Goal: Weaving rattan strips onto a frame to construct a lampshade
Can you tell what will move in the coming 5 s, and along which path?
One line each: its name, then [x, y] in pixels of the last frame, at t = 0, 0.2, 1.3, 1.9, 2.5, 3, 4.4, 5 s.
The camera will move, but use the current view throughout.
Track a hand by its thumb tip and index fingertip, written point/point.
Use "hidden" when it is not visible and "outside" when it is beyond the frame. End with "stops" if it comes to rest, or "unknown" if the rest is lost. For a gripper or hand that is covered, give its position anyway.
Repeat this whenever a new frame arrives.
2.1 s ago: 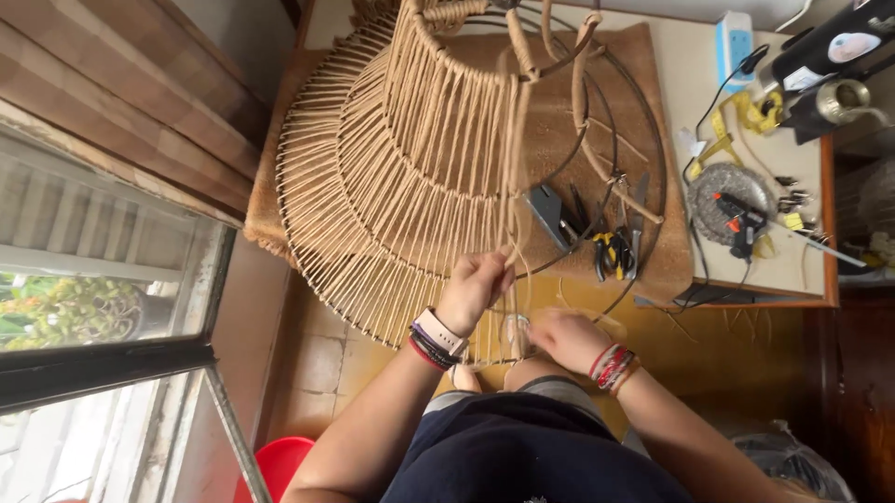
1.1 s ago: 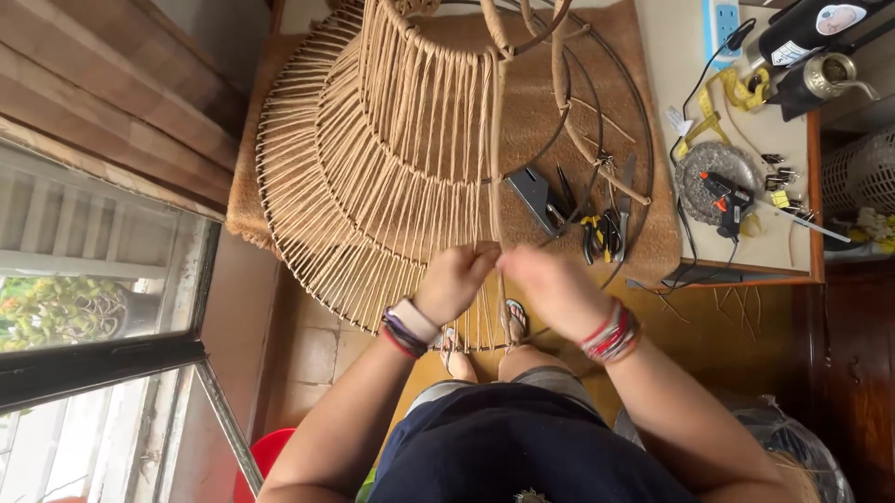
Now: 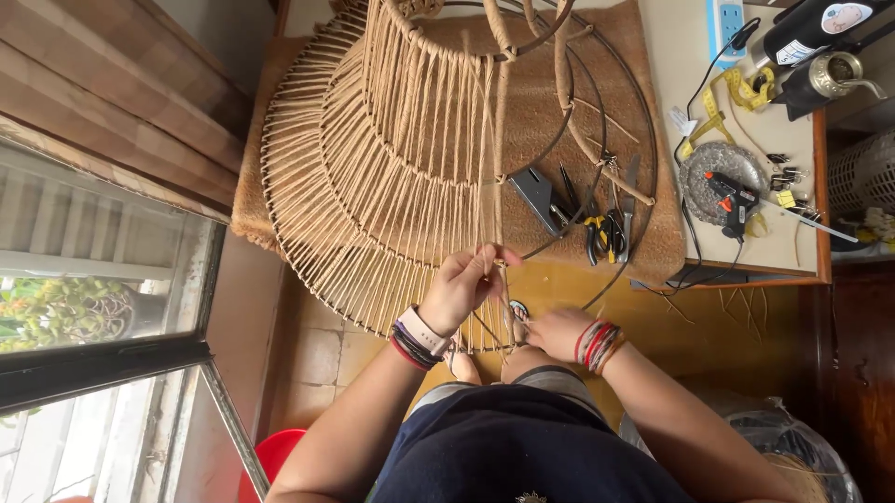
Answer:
long tan rattan weaving strand: [499, 245] [547, 191] [474, 176] [496, 234] [519, 215] [572, 178] [486, 180] [520, 170]
left hand: [490, 246]/[511, 263] [510, 267]/[480, 252] [469, 251]/[473, 231] [503, 257]/[505, 260] [505, 246]/[489, 256] [498, 241]/[487, 247] [497, 11]/[478, 28] [512, 229]/[503, 236]
right hand: [525, 331]/[537, 330] [537, 281]/[527, 298] [483, 211]/[486, 177] [530, 284]/[531, 291] [531, 262]/[521, 249] [575, 244]/[544, 242] [485, 7]/[449, 16] [576, 123]/[509, 137]

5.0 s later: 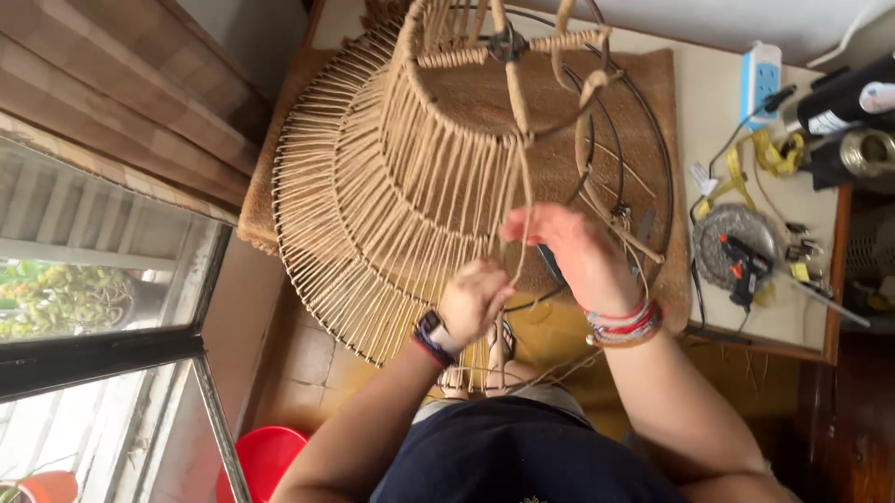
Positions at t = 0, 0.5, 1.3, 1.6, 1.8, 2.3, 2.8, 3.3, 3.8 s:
long tan rattan weaving strand: [526, 238] [502, 277] [532, 236] [506, 285] [528, 244] [553, 240] [523, 253] [554, 257] [528, 271]
left hand: [512, 288]/[503, 291] [495, 302]/[511, 307] [500, 281]/[498, 307] [498, 300]/[514, 326] [508, 318]/[484, 310] [497, 318]/[476, 300] [495, 319]/[476, 297] stops
right hand: [585, 217]/[516, 211] [524, 352]/[536, 366] [564, 188]/[559, 202] [515, 387]/[528, 398] [533, 300]/[503, 281] [522, 342]/[501, 330] [525, 292]/[496, 309] [542, 320]/[513, 292] [578, 315]/[532, 277]

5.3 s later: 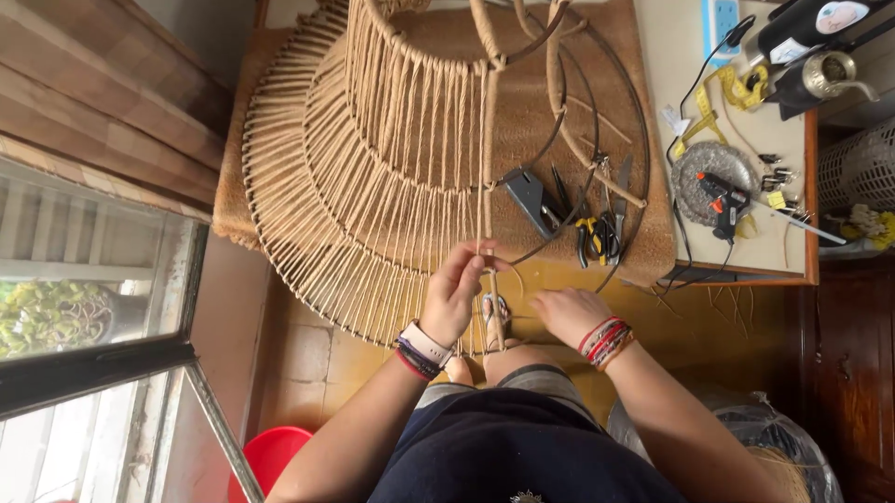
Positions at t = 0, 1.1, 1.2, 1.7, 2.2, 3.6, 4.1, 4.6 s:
long tan rattan weaving strand: [517, 277] [479, 215] [480, 213] [479, 206] [488, 167] [527, 276] [591, 199] [591, 204]
left hand: [481, 255]/[499, 251] [485, 247]/[483, 228] [488, 239]/[484, 226] [492, 235]/[487, 218] [496, 186]/[485, 167] [516, 288]/[506, 281] [506, 302]/[489, 292] [505, 296]/[490, 293]
right hand: [533, 298]/[544, 313] [476, 210]/[464, 186] [486, 209]/[464, 193] [487, 209]/[464, 185] [493, 153]/[481, 114] [573, 293]/[547, 266] [607, 255]/[593, 287] [607, 260]/[582, 267]

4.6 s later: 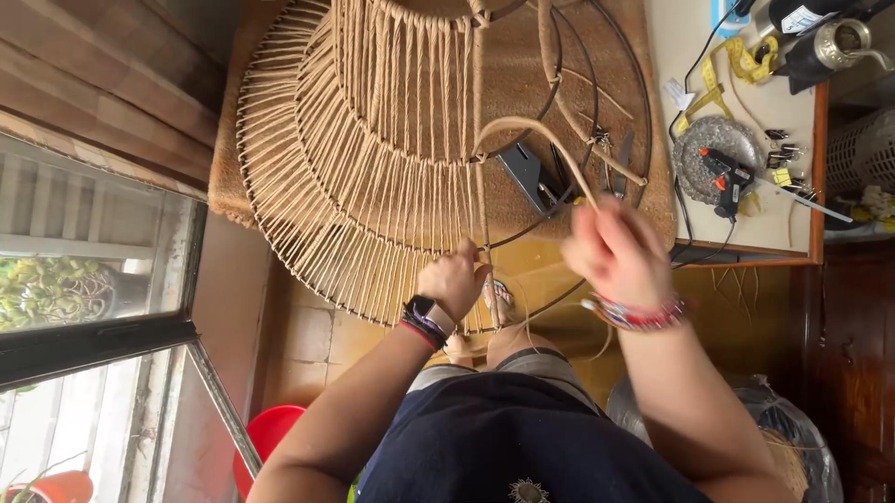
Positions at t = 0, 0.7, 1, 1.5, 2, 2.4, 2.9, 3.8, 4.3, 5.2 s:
long tan rattan weaving strand: [576, 170] [499, 252] [566, 134] [542, 137] [535, 195] [543, 314] [567, 301] [538, 262] [553, 272] [518, 248]
left hand: [491, 269]/[476, 265] [504, 257]/[513, 278] [498, 279]/[481, 266] [518, 275]/[494, 260] [514, 269]/[491, 266] [486, 283]/[492, 282] [491, 298]/[491, 290] [496, 307]/[477, 270] [496, 288]/[482, 266] [527, 330]/[527, 342]
right hand: [588, 225]/[562, 231] [537, 317]/[543, 334] [589, 190]/[566, 191] [591, 141]/[563, 152] [557, 169]/[510, 188] [563, 293]/[557, 303] [479, 268]/[494, 246] [520, 243]/[526, 243] [466, 210]/[464, 214] [509, 222]/[495, 263]

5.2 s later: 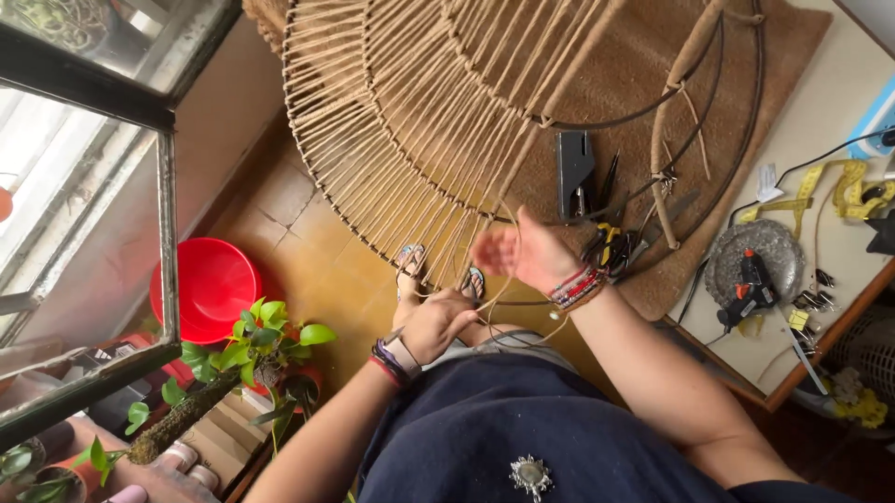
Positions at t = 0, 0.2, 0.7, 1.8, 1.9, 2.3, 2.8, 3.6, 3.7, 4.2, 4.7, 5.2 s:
long tan rattan weaving strand: [517, 231] [543, 242] [487, 287] [452, 335] [472, 284] [462, 291] [466, 281] [473, 276] [474, 276] [483, 256] [523, 222] [481, 268]
left hand: [478, 311]/[470, 320] [452, 287]/[451, 310] [475, 307]/[455, 301] [459, 308]/[451, 314] [457, 322]/[437, 302] [462, 302]/[452, 311] [456, 305]/[451, 318] [457, 292]/[469, 300] [452, 293]/[463, 309] [447, 286]/[451, 296] [435, 286]/[448, 298] [446, 291]/[447, 307]
right hand: [525, 201]/[487, 231] [608, 180]/[570, 194] [505, 264]/[487, 263] [469, 328]/[459, 346] [519, 265]/[495, 276] [466, 346]/[470, 348] [448, 329]/[450, 334] [443, 324]/[450, 338] [440, 323]/[453, 339] [533, 171]/[501, 194] [585, 162]/[565, 177] [463, 332]/[457, 338]

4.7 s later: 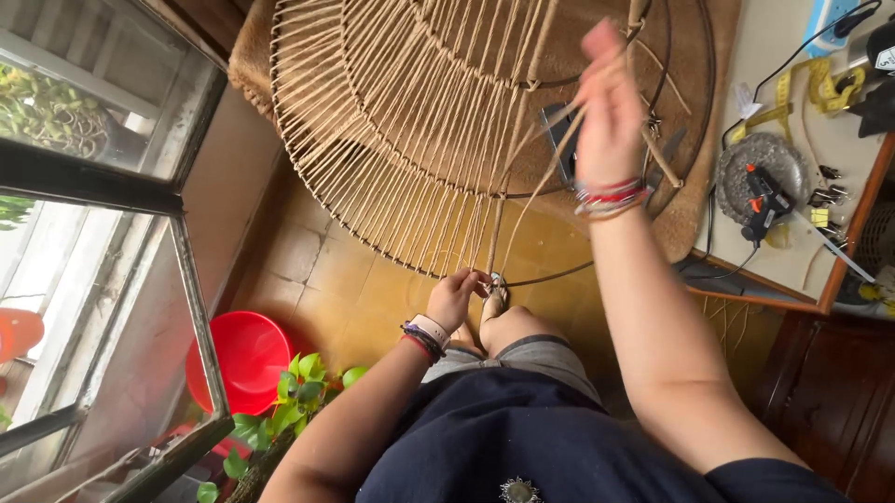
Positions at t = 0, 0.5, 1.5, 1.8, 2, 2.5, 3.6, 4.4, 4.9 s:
long tan rattan weaving strand: [545, 175] [513, 243] [497, 274] [525, 227] [495, 290] [485, 285] [488, 323] [483, 289] [482, 300]
left hand: [475, 273]/[490, 281] [487, 273]/[492, 288] [503, 280]/[507, 291] [494, 286]/[492, 294] [488, 299]/[492, 309] [483, 290]/[490, 290] [476, 296]/[478, 287] [496, 310]/[475, 317] [491, 314]/[474, 320]
right hand: [595, 84]/[580, 104] [514, 310]/[509, 318] [518, 322]/[519, 331] [538, 215]/[513, 214] [519, 264]/[514, 271] [511, 258]/[503, 263] [497, 358]/[495, 370] [523, 320]/[503, 307] [526, 343]/[517, 342]

